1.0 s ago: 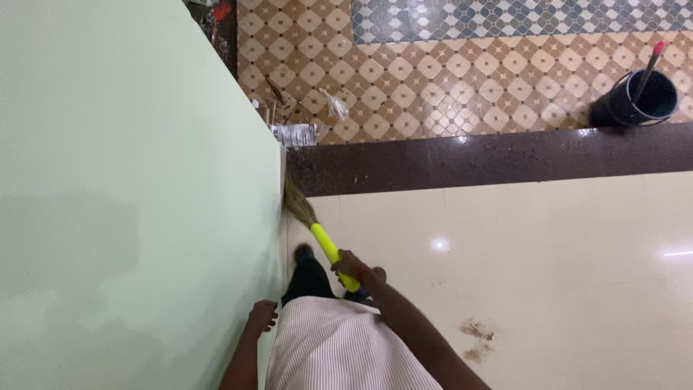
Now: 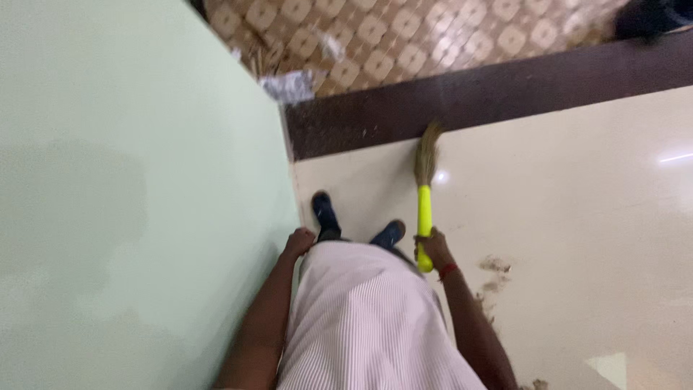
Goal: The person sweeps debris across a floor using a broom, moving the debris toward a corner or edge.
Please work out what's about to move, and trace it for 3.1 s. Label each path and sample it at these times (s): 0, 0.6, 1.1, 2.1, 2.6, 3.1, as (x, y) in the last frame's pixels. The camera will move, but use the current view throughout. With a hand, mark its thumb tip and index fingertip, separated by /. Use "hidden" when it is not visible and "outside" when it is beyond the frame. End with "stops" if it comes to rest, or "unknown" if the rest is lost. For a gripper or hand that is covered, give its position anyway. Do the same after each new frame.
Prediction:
grass broom with neon yellow handle: (424, 195) (309, 165) (390, 169) (404, 160) (488, 182) (455, 136)
left hand: (317, 231)/(314, 235) (309, 251)/(304, 256) (314, 229)/(312, 232) (337, 188)/(333, 194) (349, 169)/(341, 176) (377, 130)/(367, 134)
right hand: (413, 239)/(418, 237) (332, 202)/(335, 190) (386, 212)/(388, 210) (406, 201)/(409, 194) (454, 209)/(459, 210) (439, 179)/(450, 172)

